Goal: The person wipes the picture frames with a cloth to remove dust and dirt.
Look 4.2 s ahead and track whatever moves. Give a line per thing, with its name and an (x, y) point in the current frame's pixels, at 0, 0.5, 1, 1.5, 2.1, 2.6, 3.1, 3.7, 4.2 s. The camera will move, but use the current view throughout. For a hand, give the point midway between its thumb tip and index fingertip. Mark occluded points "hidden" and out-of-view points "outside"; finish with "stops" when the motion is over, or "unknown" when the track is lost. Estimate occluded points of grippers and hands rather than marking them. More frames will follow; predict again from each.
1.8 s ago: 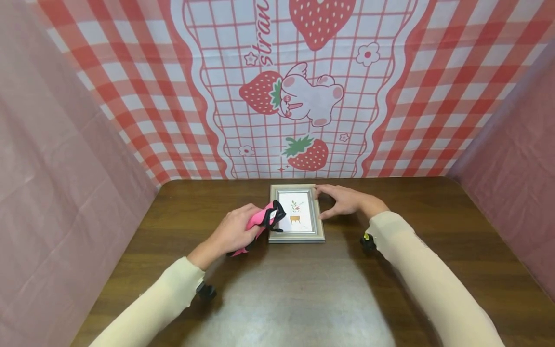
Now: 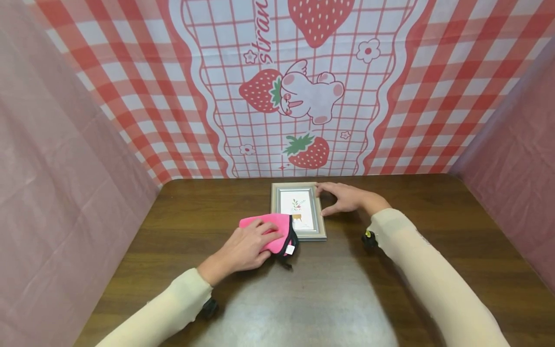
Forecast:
pink cloth with black trim: (271, 234) (278, 234) (287, 233) (306, 235) (309, 235) (299, 236) (287, 236) stops
left hand: (283, 242) (293, 243) (302, 242) (321, 245) (325, 244) (316, 243) (303, 242) (297, 243) (301, 242)

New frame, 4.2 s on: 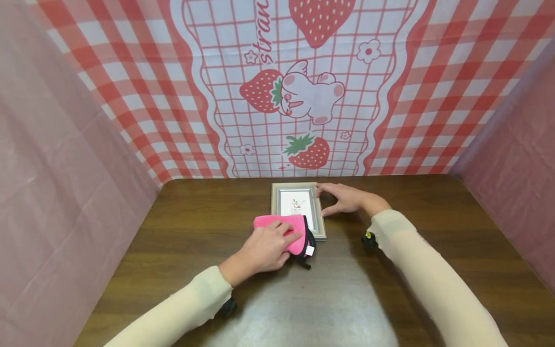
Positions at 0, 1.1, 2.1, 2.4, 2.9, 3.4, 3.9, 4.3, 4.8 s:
pink cloth with black trim: (285, 236) (308, 235) (293, 236) (284, 236) (284, 238) (282, 243) (282, 242) (283, 241) (280, 246)
left hand: (301, 242) (327, 244) (310, 243) (300, 242) (301, 246) (294, 234) (300, 244) (297, 248) (295, 241)

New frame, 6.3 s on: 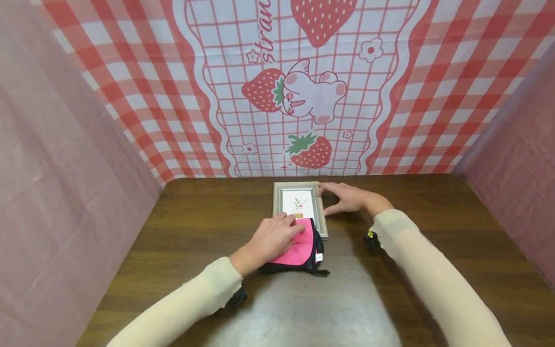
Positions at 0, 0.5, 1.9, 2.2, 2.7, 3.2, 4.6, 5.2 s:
pink cloth with black trim: (290, 245) (311, 243) (284, 245) (286, 245) (299, 244) (313, 243) (286, 244) (284, 238)
left hand: (306, 234) (325, 232) (298, 235) (299, 235) (313, 234) (324, 234) (299, 252) (292, 236)

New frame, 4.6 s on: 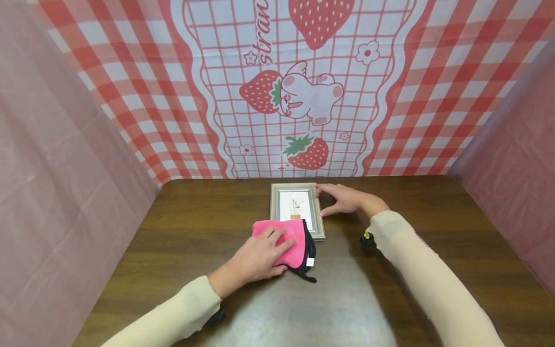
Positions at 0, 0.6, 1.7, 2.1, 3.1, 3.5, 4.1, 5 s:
pink cloth with black trim: (284, 245) (281, 239) (260, 231) (262, 216) (265, 197) (263, 206) (263, 225) (295, 237)
left hand: (297, 253) (290, 237) (270, 221) (270, 209) (273, 189) (271, 198) (272, 216) (301, 243)

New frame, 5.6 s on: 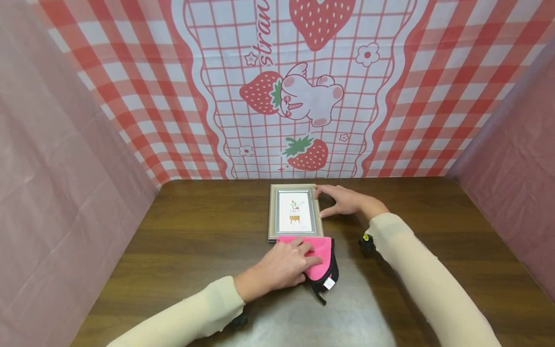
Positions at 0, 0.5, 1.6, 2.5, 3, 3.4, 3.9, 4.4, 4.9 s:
pink cloth with black trim: (309, 259) (308, 260) (301, 267) (301, 267) (301, 267) (301, 268) (295, 266) (293, 265) (298, 263)
left hand: (317, 266) (319, 268) (296, 248) (275, 224) stops
right hand: (321, 206) (321, 206) (317, 215) (307, 244) (300, 278) (302, 286) (302, 275) (301, 271) (309, 267)

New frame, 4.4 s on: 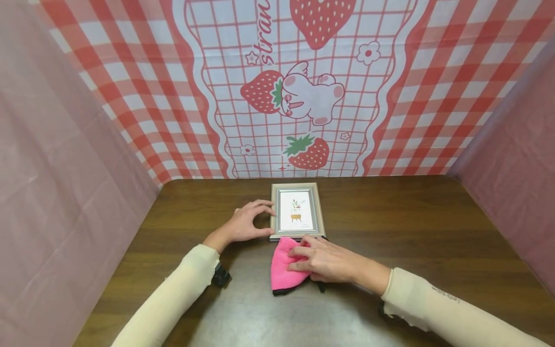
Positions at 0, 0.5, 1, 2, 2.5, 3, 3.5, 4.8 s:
pink cloth with black trim: (295, 264) (300, 262) (309, 238) (317, 229) (315, 227) (312, 222) (309, 205) (308, 194)
right hand: (302, 270) (310, 266) (319, 245) (327, 235) (326, 233) (324, 227) (320, 208) (317, 196)

